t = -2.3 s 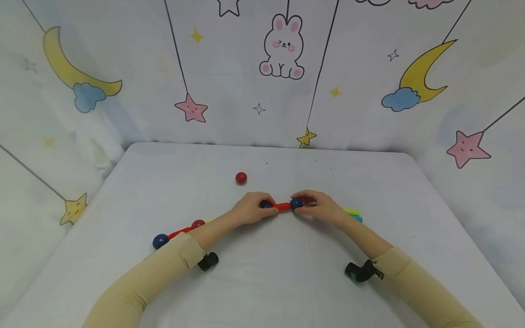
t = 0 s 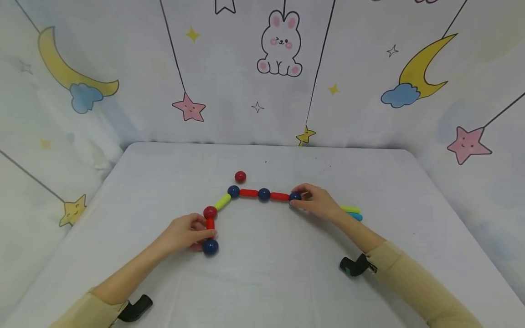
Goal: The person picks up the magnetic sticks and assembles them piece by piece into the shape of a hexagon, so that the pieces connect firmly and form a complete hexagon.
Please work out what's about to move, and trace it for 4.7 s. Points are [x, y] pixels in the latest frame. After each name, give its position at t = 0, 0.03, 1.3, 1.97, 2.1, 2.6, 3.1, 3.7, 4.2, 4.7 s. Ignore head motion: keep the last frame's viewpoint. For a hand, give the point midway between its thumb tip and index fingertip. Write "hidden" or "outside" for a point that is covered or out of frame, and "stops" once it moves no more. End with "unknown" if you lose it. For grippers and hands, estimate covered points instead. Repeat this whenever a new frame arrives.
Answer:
chain of magnetic sticks and balls: [234, 191] [234, 191] [223, 192] [219, 196] [219, 196] [218, 193] [219, 194] [218, 193] [217, 195] [208, 197]
dark blue magnetic ball: [295, 197] [295, 197] [285, 190] [281, 192] [281, 192] [282, 193] [282, 192] [282, 192] [280, 193] [273, 195]
yellow-green magnetic stick: [351, 209] [351, 209] [351, 209] [351, 209] [351, 209] [351, 209] [351, 209] [334, 200] [297, 195] [285, 197]
left hand: [213, 232] [213, 232] [214, 238] [217, 240] [232, 230] [283, 192] [286, 192] [285, 192] [284, 193] [276, 195]
right hand: [293, 198] [293, 198] [282, 191] [280, 193] [280, 193] [286, 193] [338, 200] [334, 201] [297, 196] [288, 198]

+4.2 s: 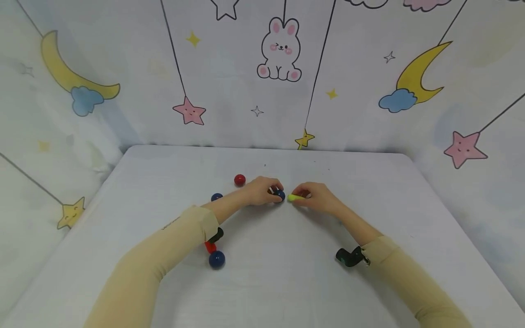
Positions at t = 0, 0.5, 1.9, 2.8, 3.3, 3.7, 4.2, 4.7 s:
chain of magnetic sticks and balls: [217, 198] [208, 199] [197, 207] [197, 206] [197, 207] [199, 206] stops
dark blue magnetic ball: [280, 196] [272, 197] [251, 200] [251, 199] [251, 198] hidden hidden hidden
yellow-green magnetic stick: [296, 198] [285, 199] [265, 204] [265, 203] [264, 202] [266, 201] [269, 200] [270, 200]
red magnetic ball: [240, 180] [240, 180] [240, 180] [275, 192] [280, 200] stops
left hand: [283, 196] [275, 198] [261, 204] [261, 204] [261, 204] [271, 204] [278, 204] [279, 204]
right hand: [296, 199] [287, 200] [248, 178] [274, 192] [280, 201] [281, 202] [291, 201] [344, 219]

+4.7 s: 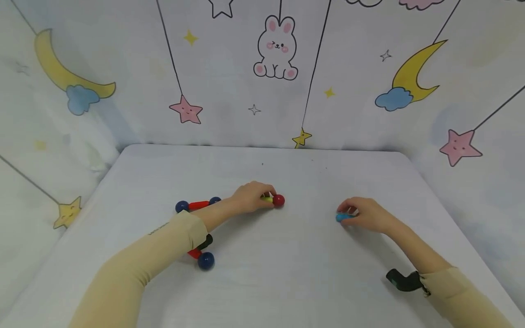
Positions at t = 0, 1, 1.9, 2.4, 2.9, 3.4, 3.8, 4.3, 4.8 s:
chain of magnetic sticks and balls: [199, 205] [206, 202] [193, 203] [224, 200] [222, 201] [232, 209] [233, 211] [238, 197] [245, 198]
dark blue magnetic ball: hidden hidden [253, 201] [253, 201] [254, 200] [262, 198] [262, 199] [268, 191] [276, 197]
yellow-green magnetic stick: [267, 199] [273, 199] [269, 202] [269, 202] [269, 201] [278, 198] [278, 198] [283, 194] [286, 204]
red magnetic ball: [278, 200] [284, 201] [284, 202] [284, 202] [285, 201] [292, 198] [292, 197] [297, 197] [302, 215]
light blue magnetic stick: [345, 217] [297, 205] [297, 206] [297, 206] [296, 207] [297, 210] [299, 212] [298, 212] [288, 221]
left hand: [276, 202] [283, 202] [257, 203] [232, 225] [223, 265] [263, 261] [257, 262] [255, 237] [263, 239]
right hand: [341, 217] [296, 206] [296, 208] [296, 208] [296, 209] [295, 203] [298, 207] [299, 209] [293, 223]

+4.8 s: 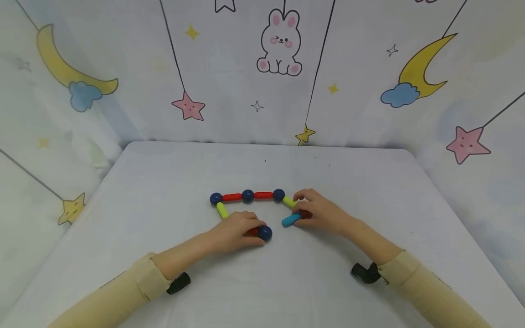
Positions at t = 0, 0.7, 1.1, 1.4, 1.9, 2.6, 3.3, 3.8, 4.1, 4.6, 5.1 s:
chain of magnetic sticks and balls: [248, 196] [256, 211] [260, 213] [262, 213] [266, 212] [266, 210] [267, 211] [266, 211] [271, 210] [272, 211] [275, 208]
dark blue magnetic ball: [279, 195] [280, 197] [280, 198] [280, 196] [284, 191] [284, 190] [281, 187] [284, 190] [286, 189] [287, 189] [289, 185]
yellow-green magnetic stick: [290, 202] [285, 205] [288, 207] [290, 206] [292, 201] [291, 198] [290, 197] [289, 195] [295, 199] [296, 199] [297, 194]
red magnetic ball: [305, 213] [300, 221] [299, 225] [301, 223] [302, 219] [302, 217] [302, 215] hidden hidden hidden hidden
light blue magnetic stick: [291, 220] [285, 227] [284, 228] [287, 227] [289, 226] [290, 224] [291, 224] [294, 224] [295, 225] [298, 225] [300, 222]
left hand: [266, 237] [270, 231] [251, 201] [251, 197] [256, 192] [258, 186] [258, 184] [251, 223] [251, 230] [252, 201] [254, 202]
right hand: [297, 221] [288, 226] [286, 205] [287, 203] [290, 197] [284, 194] [275, 189] [271, 227] [280, 241] [296, 200] [297, 195]

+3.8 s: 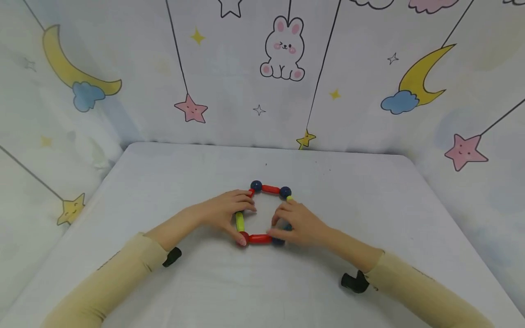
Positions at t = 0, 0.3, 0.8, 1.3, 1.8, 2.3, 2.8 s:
chain of magnetic sticks and balls: [267, 214] [272, 213] [273, 214] [276, 211] [277, 209] stops
dark blue magnetic ball: [285, 193] [288, 192] [289, 192] [291, 189] [290, 185] stops
light blue magnetic stick: [294, 228] [296, 228] [299, 229] [300, 226] [302, 221] stops
left hand: [253, 226] [252, 232] [254, 203] stops
right hand: [272, 230] [281, 245] [297, 204] [297, 198] [297, 194] [304, 202] [304, 201]

